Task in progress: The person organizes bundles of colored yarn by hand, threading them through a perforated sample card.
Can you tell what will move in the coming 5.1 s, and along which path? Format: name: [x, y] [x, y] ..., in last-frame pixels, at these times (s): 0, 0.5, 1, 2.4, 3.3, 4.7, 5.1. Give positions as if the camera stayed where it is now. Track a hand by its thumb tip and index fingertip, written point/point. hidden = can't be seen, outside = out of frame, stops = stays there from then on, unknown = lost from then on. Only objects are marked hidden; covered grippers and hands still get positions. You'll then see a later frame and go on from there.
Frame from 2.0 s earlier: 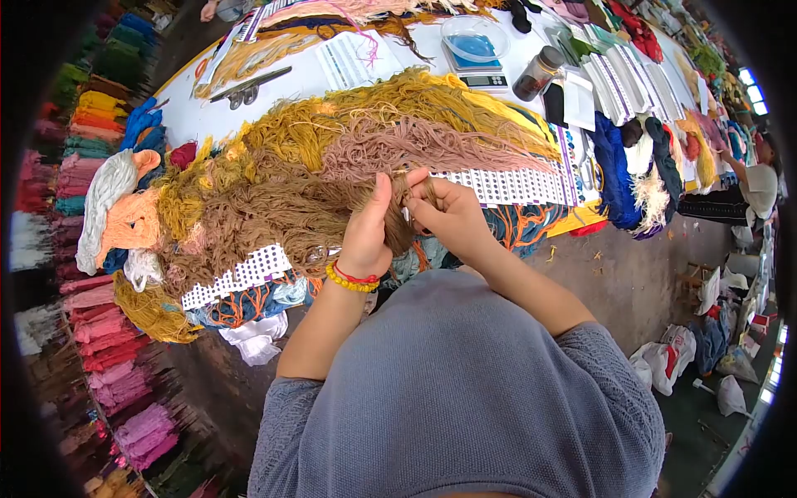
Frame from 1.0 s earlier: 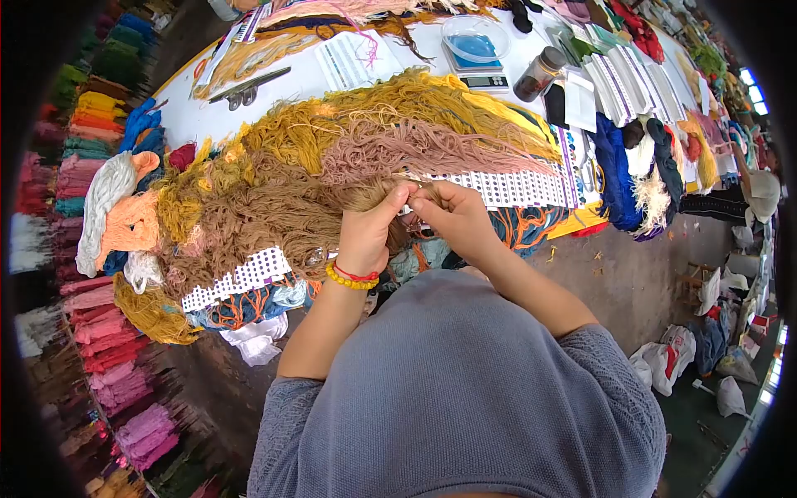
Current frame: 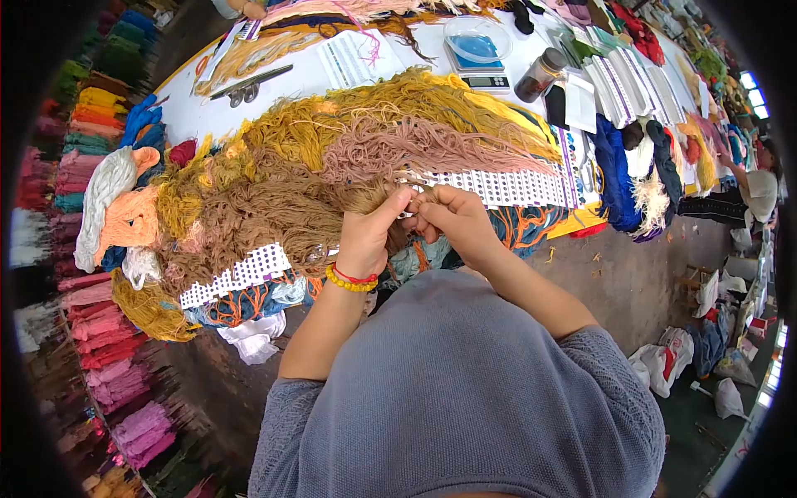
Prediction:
large brown yarn bundle: [324, 205] [324, 204] [323, 204] [301, 198] [284, 202] [232, 192] [293, 178]
thin brown yarn strand: hidden hidden hidden hidden [389, 173] [617, 201] hidden
left hand: [400, 189]/[408, 192] [402, 190]/[408, 191] [388, 186]/[412, 191] [367, 172]/[404, 167] [336, 169]/[348, 182] [187, 151]/[198, 145] [338, 138]/[340, 132]
right hand: [422, 207]/[415, 211] [418, 207]/[415, 212] [419, 209]/[414, 213] [389, 188]/[386, 194] [405, 185]/[403, 194] [706, 238]/[706, 243] [678, 217]/[671, 219]

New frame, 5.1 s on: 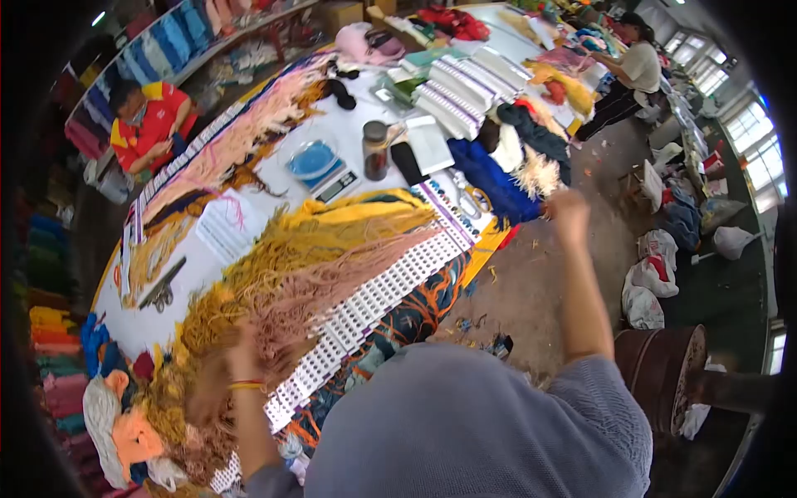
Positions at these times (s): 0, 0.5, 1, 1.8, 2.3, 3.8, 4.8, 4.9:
large brown yarn bundle: [230, 380] [268, 339] [234, 359] [266, 351] [268, 351] [264, 354] [218, 383] [216, 386]
thin brown yarn strand: hidden hidden hidden [378, 302] [383, 306] [377, 323] hidden hidden
left hand: [242, 333]/[241, 326] [323, 300]/[309, 283] [266, 334]/[272, 337] [329, 326]/[333, 331] [331, 323]/[334, 324] [312, 331]/[323, 327] [148, 389]/[158, 390] [159, 386]/[168, 388]
right hand: [558, 198]/[553, 204] [444, 263]/[446, 264] [397, 256]/[399, 256] [338, 323]/[338, 319] [335, 323]/[337, 315] [329, 346]/[334, 341] [334, 337]/[330, 319] [341, 330]/[338, 313]

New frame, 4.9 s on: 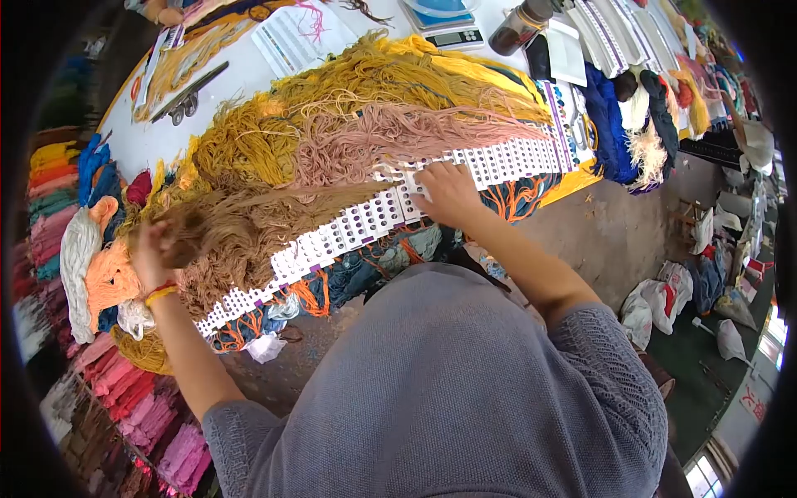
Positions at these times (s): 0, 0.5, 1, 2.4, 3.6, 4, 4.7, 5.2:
large brown yarn bundle: [224, 224] [263, 220] [299, 237] [281, 255] [260, 264] [261, 267] [259, 275] [260, 276]
left hand: [146, 221]/[159, 224] [328, 218]/[335, 229] [368, 256]/[367, 273] [403, 237]/[415, 229] [347, 216]/[365, 205] [362, 233]/[359, 203] [351, 242]/[357, 211] [334, 235]/[357, 229]
right hand: [418, 195]/[421, 173] [500, 174]/[503, 164] [537, 261]/[542, 248] [397, 258]/[395, 249] [386, 225]/[387, 227] [381, 237]/[382, 237] [383, 246]/[382, 244] [407, 223]/[386, 232]

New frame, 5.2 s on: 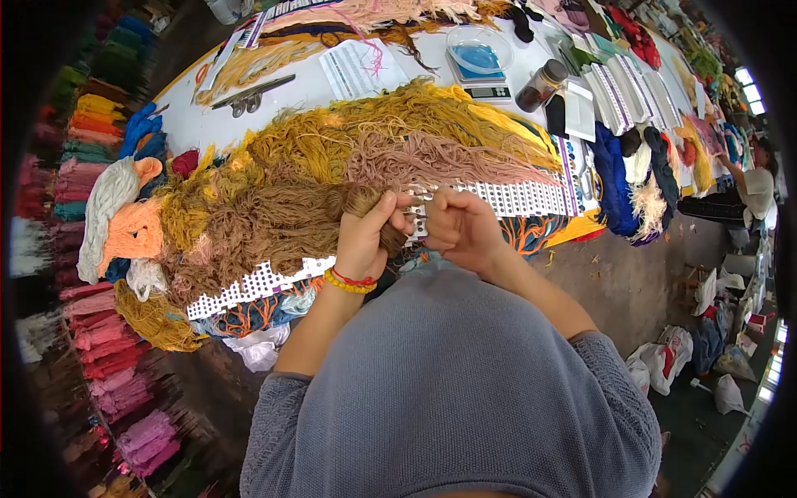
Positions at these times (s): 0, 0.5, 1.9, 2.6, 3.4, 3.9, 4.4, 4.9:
large brown yarn bundle: [319, 217] [320, 219] [312, 219] [310, 219] [311, 218] [314, 217] [298, 204] [238, 234]
thin brown yarn strand: hidden hidden hidden [417, 207] [418, 206] [417, 207] [426, 152] [570, 172]
left hand: [388, 196]/[404, 198] [400, 202]/[411, 195] [363, 194]/[391, 197] [386, 206]/[395, 203] [388, 210]/[395, 203] [386, 209]/[393, 203] [234, 195]/[234, 204] [140, 201]/[147, 196]
right hand: [444, 194]/[428, 197] [408, 220]/[409, 223] [442, 196]/[421, 207] [402, 221]/[402, 225] [411, 215]/[412, 219] [403, 224]/[407, 230] [506, 124]/[503, 133] [679, 150]/[675, 148]

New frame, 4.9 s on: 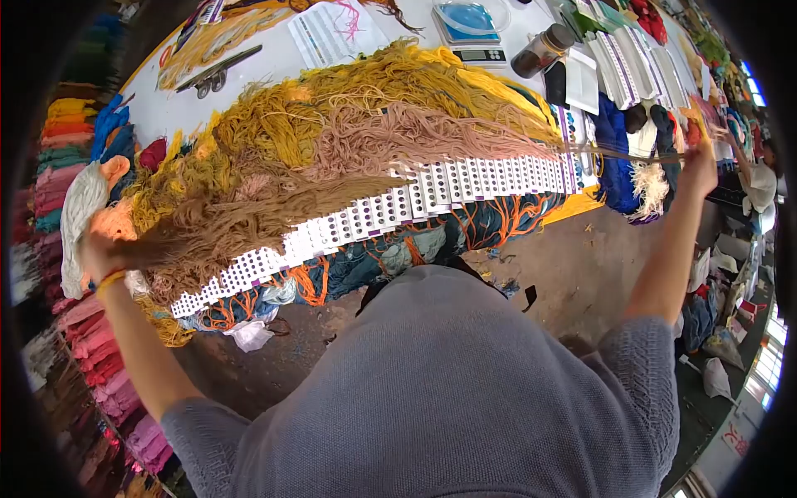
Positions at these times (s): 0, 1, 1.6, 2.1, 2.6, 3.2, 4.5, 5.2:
large brown yarn bundle: [205, 237] [332, 190] [328, 188] [334, 185] [334, 188] [258, 199] [259, 234] [360, 223]
thin brown yarn strand: [573, 149] [507, 158] [503, 160] [500, 164] [495, 159] hidden hidden hidden
left hand: [100, 224]/[105, 217] [425, 178]/[428, 182] [413, 186]/[406, 186] [415, 177]/[417, 183] [400, 177]/[408, 182] [203, 166]/[215, 179] [317, 186]/[381, 187] [447, 177]/[491, 184]
right hand: [696, 145]/[692, 141] [436, 180]/[441, 175] [434, 187]/[441, 177] [436, 184]/[442, 175] [425, 190]/[434, 169] [425, 188]/[433, 168] [367, 235]/[367, 234] [491, 203]/[482, 208]

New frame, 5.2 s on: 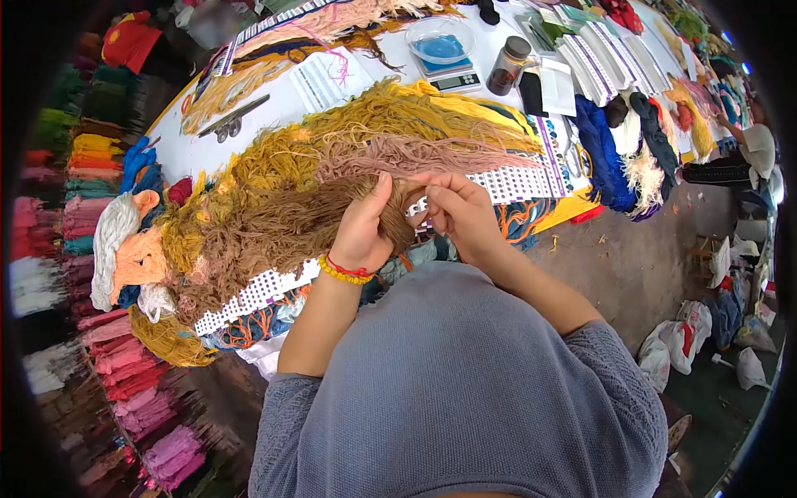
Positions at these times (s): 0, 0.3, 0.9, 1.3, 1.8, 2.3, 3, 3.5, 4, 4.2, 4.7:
large brown yarn bundle: [321, 214] [346, 210] [364, 210] [363, 214] [363, 226] [357, 234] [361, 236] [349, 231] [304, 237] [294, 239] [283, 242]
left hand: [381, 173]/[426, 176] [412, 171]/[453, 173] [430, 177]/[468, 178] [433, 186]/[454, 186] [414, 194]/[446, 185] [426, 207]/[437, 205] [438, 218]/[443, 214] [425, 210]/[431, 206] [378, 209]/[389, 207] [367, 213]/[378, 214] [352, 220]/[363, 215]
right hand: [429, 192]/[422, 197] [432, 205]/[428, 204] [444, 208]/[439, 208] [460, 203]/[454, 209] [441, 217]/[434, 211] [448, 222]/[445, 226] [453, 221]/[449, 224] [439, 220]/[437, 222] [399, 225]/[398, 226] [388, 227]/[387, 230] [372, 227]/[371, 229]

